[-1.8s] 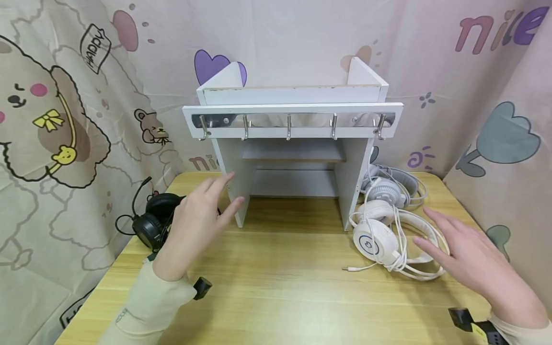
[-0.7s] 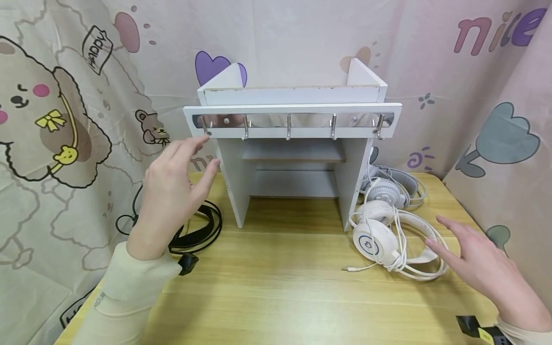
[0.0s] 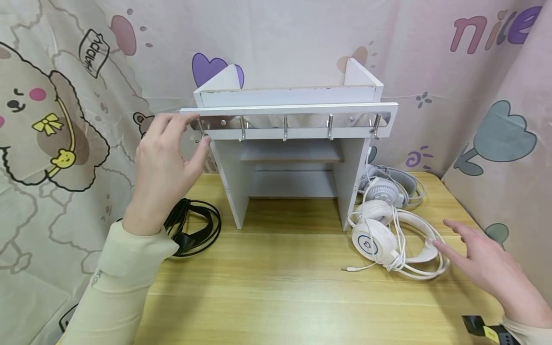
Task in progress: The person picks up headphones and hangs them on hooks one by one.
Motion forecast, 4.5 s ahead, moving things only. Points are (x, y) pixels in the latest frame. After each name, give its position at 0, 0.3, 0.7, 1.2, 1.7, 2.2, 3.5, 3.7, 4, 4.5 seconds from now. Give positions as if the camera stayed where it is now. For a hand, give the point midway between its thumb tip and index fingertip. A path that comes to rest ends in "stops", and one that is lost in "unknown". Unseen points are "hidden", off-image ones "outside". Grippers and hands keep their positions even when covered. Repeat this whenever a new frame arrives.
white headset: (398, 241) (398, 241) (398, 241) (398, 241) (398, 241) (398, 239) hidden hidden hidden (411, 234)
left hand: (195, 124) (196, 115) (205, 107) (210, 104) stops

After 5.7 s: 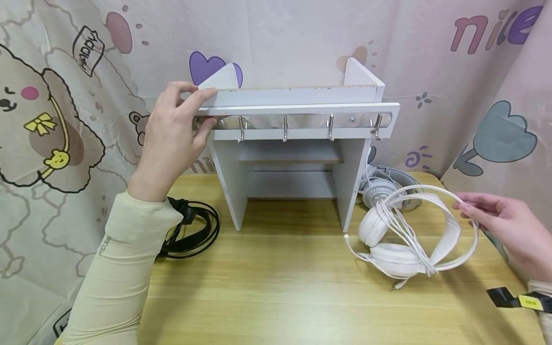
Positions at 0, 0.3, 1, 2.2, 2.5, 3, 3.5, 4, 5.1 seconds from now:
white headset: (416, 233) (416, 233) (415, 235) (407, 233) (408, 232) (403, 230) (394, 224) (387, 215) (365, 191)
right hand: (458, 203) (449, 198) (441, 193) (424, 192) (422, 190) (418, 185) (410, 178) (400, 164) (374, 136)

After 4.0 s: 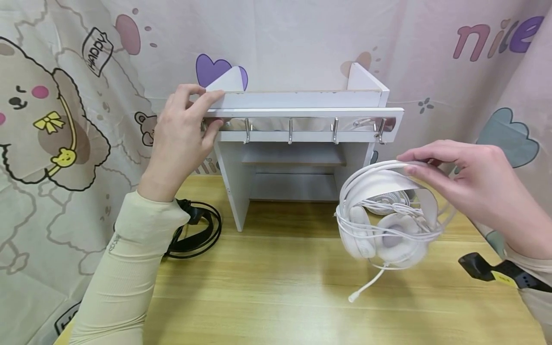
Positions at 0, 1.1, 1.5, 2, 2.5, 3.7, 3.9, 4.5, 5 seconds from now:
white headset: (390, 218) (369, 193) (363, 189) (357, 188) (355, 187) (350, 190) stops
right hand: (403, 167) (378, 140) (370, 135) (362, 136) (360, 137) (363, 141) (365, 142) (375, 145) (388, 141)

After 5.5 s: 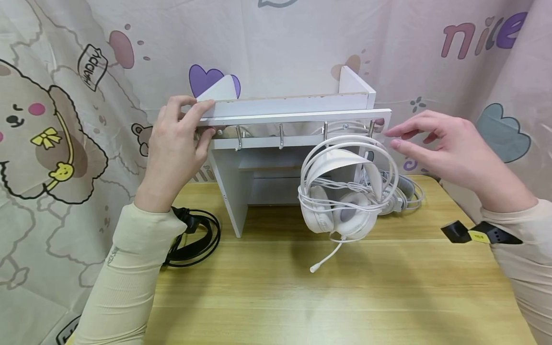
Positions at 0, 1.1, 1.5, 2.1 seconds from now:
right hand: (390, 139) (412, 137) (420, 139) (426, 150)

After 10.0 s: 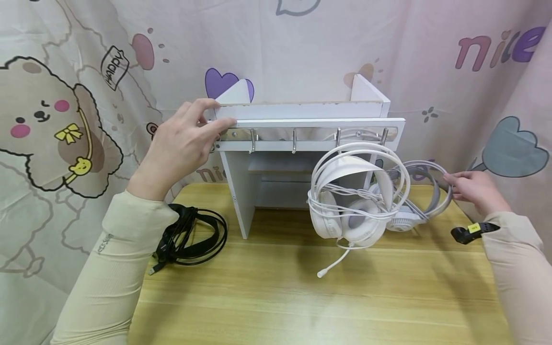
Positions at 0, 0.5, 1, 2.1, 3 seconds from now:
light gray headset: hidden (415, 197) (416, 197) (423, 199) (436, 202)

